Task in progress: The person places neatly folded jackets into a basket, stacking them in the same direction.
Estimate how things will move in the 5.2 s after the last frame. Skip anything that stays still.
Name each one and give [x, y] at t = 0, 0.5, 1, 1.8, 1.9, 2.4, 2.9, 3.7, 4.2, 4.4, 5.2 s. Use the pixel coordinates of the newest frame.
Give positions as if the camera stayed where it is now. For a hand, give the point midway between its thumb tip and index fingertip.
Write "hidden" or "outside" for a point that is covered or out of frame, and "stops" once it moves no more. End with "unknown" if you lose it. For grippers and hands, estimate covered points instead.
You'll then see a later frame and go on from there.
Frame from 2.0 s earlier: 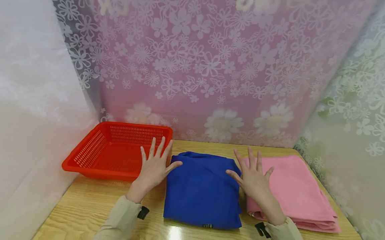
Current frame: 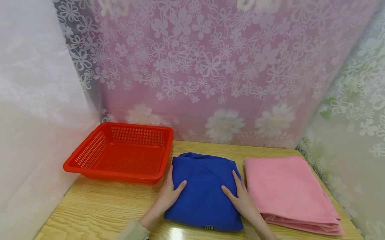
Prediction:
folded blue jacket: [204, 191] [205, 191] [206, 191] [211, 180] [209, 176] [185, 158] [146, 141] [129, 146] [127, 151] [126, 151] [131, 151]
left hand: [183, 172] [186, 172] [193, 171] [196, 155] [194, 152] [171, 134] [134, 118] [119, 127] [117, 135] [115, 134] [123, 154]
right hand: [231, 177] [229, 178] [228, 176] [230, 163] [230, 160] [207, 141] [172, 127] [158, 134] [155, 138] [147, 143] [145, 162]

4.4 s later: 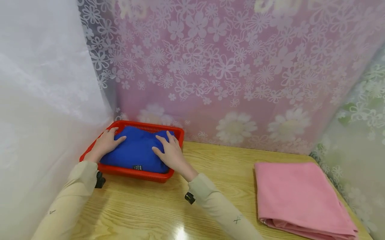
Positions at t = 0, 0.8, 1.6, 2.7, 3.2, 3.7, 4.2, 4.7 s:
folded pink jacket: [302, 199] [302, 199] [302, 199] [302, 199] [302, 199] [299, 198] [297, 198] [290, 197]
left hand: [128, 133] [135, 152] [159, 147] [237, 160] [258, 167] [277, 184] [277, 185] [272, 184]
right hand: [159, 142] [156, 161] [183, 156] [285, 173] [323, 183] [324, 188] [323, 190] [317, 190]

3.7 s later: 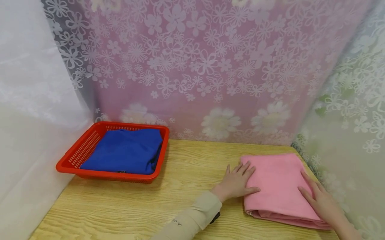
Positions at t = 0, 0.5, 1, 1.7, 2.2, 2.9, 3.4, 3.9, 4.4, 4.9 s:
folded pink jacket: [282, 189] [279, 189] [273, 188] [259, 185] [249, 184] [235, 182] [224, 181] [215, 181] stops
right hand: [303, 177] [302, 179] [297, 180] [282, 176] [272, 174] [258, 172] [248, 171] [239, 171] [238, 172] [242, 175]

